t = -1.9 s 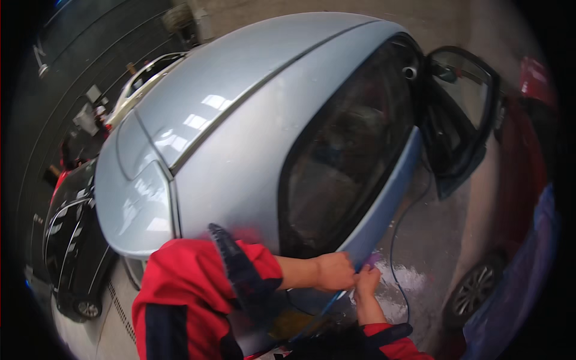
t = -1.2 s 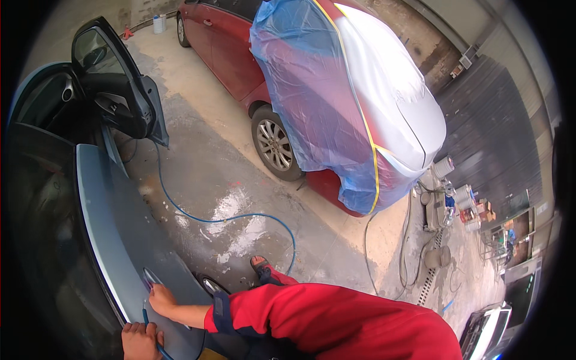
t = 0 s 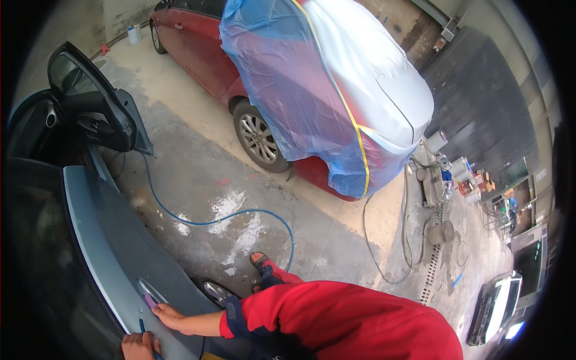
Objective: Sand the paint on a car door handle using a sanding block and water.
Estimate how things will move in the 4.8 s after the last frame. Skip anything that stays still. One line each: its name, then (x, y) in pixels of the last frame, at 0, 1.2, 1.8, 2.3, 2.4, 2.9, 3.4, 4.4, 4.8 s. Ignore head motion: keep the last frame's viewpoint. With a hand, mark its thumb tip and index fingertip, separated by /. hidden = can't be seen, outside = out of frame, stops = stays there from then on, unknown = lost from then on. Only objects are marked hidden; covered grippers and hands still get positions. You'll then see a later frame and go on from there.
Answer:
purple sanding pad: (150, 301) (153, 275) (153, 290) (150, 289) (158, 285) (184, 272) (176, 295) (172, 306) (174, 297)
blue water hose: (144, 331) (182, 336) (154, 332) (153, 333) (152, 332) (144, 333) (145, 334) (152, 341) (152, 342)
left hand: (155, 340)/(150, 338) (171, 333)/(163, 327) (166, 338)/(156, 341) (167, 342)/(157, 344) (167, 344)/(157, 344) (164, 343)/(151, 338) (164, 342)/(152, 342) (167, 340)/(157, 343) (162, 339)/(159, 347)
right hand: (150, 304)/(149, 307) (156, 277)/(154, 280) (154, 295)/(156, 301) (151, 291)/(150, 297) (163, 277)/(158, 282) (185, 279)/(188, 276) (185, 299)/(171, 299) (173, 295)/(165, 300) (178, 291)/(167, 296)

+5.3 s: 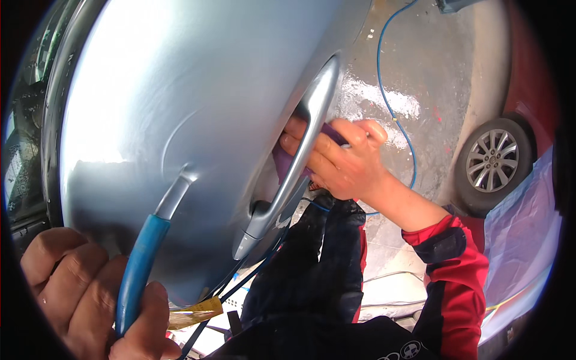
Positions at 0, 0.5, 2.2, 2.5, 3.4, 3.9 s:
purple sanding pad: (290, 157) (302, 152) (373, 150) (386, 143) (306, 123) (293, 102)
blue water hose: (140, 264) (149, 262) (169, 223) (239, 256) (162, 219) (158, 217)
left hand: (190, 359)/(156, 293) (194, 351)/(157, 285) (180, 270)/(157, 251) (231, 245)/(238, 209) (181, 270)/(151, 241) (175, 273)/(146, 254)
right hand: (320, 157)/(299, 136) (322, 165)/(300, 150) (382, 152)/(406, 125) (379, 165)/(405, 110) (311, 116)/(318, 118) (287, 122)/(290, 108)

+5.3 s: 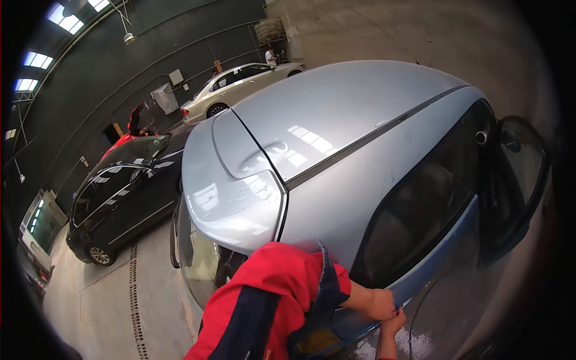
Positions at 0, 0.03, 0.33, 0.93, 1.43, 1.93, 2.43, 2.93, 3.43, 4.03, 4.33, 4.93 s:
purple sanding pad: (397, 311) (399, 310) (397, 308) (395, 310) (393, 307) (391, 304) (392, 301) (391, 302) (409, 310) (445, 309) (435, 306) (422, 355)
blue water hose: (371, 328) (373, 327) (372, 324) (369, 328) (381, 311) (383, 307) (380, 306) (381, 308) (385, 308) (408, 316) (398, 325) (411, 317)
left hand: (372, 316)/(383, 311) (372, 317)/(383, 312) (371, 317)/(383, 310) (369, 318)/(384, 312) (369, 322)/(370, 313) (371, 318)/(374, 312) (368, 316)/(373, 311) (369, 319)/(374, 312) (374, 318)/(374, 310) (406, 331)/(402, 325) (408, 334)/(406, 328) (398, 336)/(400, 327)
right hand: (388, 308)/(394, 302) (386, 308)/(392, 302) (392, 306)/(397, 301) (394, 311)/(400, 304) (388, 310)/(392, 303) (390, 307)/(398, 301) (385, 307)/(385, 306) (386, 307)/(385, 306) (409, 311)/(405, 310) (446, 308)/(444, 306) (433, 305)/(433, 303) (421, 359)/(417, 358)

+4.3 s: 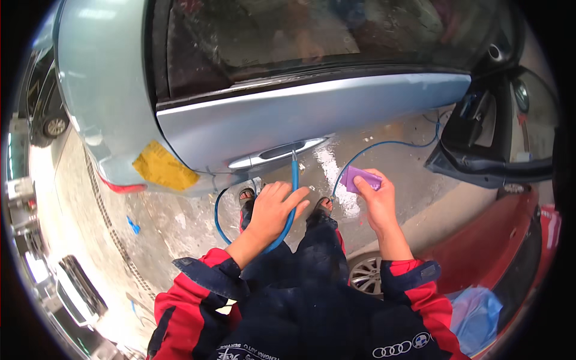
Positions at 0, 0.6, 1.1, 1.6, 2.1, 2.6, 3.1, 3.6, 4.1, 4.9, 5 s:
purple sanding pad: (359, 179) (317, 247) (361, 180) (351, 143) (324, 143) (324, 132) (322, 134) (320, 132) (348, 144) (309, 139) (309, 139)
blue water hose: (295, 178) (320, 175) (265, 175) (258, 168) (262, 166) (263, 160) (262, 161) (259, 160) (258, 163) (249, 166) (252, 166)
left hand: (305, 202)/(304, 189) (290, 197)/(299, 183) (278, 170)/(281, 164) (268, 155)/(286, 153) (276, 159)/(290, 150) (278, 159)/(290, 153) (277, 160)/(289, 156) (276, 162)/(290, 153) (273, 162)/(286, 149) (270, 174)/(277, 143) (272, 175)/(278, 142)
right hand: (358, 176)/(358, 172) (313, 252)/(309, 246) (354, 183)/(356, 174) (349, 151)/(343, 142) (329, 145)/(321, 140) (319, 131)/(328, 134) (321, 132)/(327, 141) (318, 128)/(329, 142) (334, 144)/(350, 145) (319, 138)/(312, 139) (320, 139)/(313, 138)

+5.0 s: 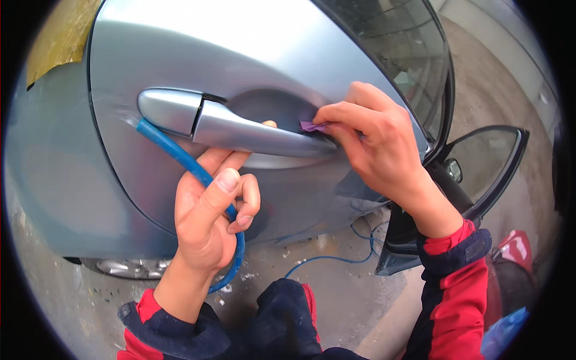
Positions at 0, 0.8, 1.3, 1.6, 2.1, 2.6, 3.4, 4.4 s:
purple sanding pad: (312, 126) (292, 125) (312, 131) (319, 131) (303, 128) (287, 119) (288, 126) (351, 130)
silver car door handle: (255, 139) (252, 133) (255, 135) (258, 134) (253, 132) (247, 131) (243, 129) (259, 133)
right hand: (334, 124)/(325, 117) (314, 128)/(309, 124) (320, 135)/(310, 125) (328, 135)/(320, 127) (324, 134)/(310, 127) (316, 130)/(316, 124) (319, 135)/(309, 123) (368, 137)/(365, 130)

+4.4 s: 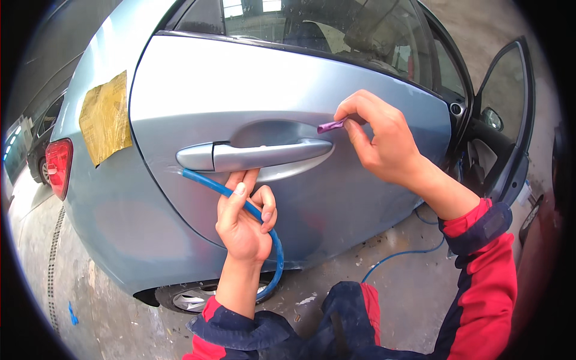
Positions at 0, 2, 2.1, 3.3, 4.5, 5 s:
purple sanding pad: (330, 126) hidden hidden (303, 123) (282, 130) (281, 132)
blue water hose: (211, 184) (269, 192) (256, 198) (209, 189) (204, 188) (204, 189)
silver car door handle: (263, 156) hidden hidden (260, 158) (253, 157) (250, 159)
left hand: (239, 183)/(250, 152) (237, 171)/(254, 146) (239, 170)/(255, 147) (240, 186)/(240, 157) (234, 185)/(235, 156) (240, 188)/(241, 157)
right hand: (348, 125)/(341, 121) (299, 119)/(313, 109) (298, 121)/(313, 112) (302, 132)/(321, 116) (289, 134)/(300, 118) (291, 136)/(303, 118)

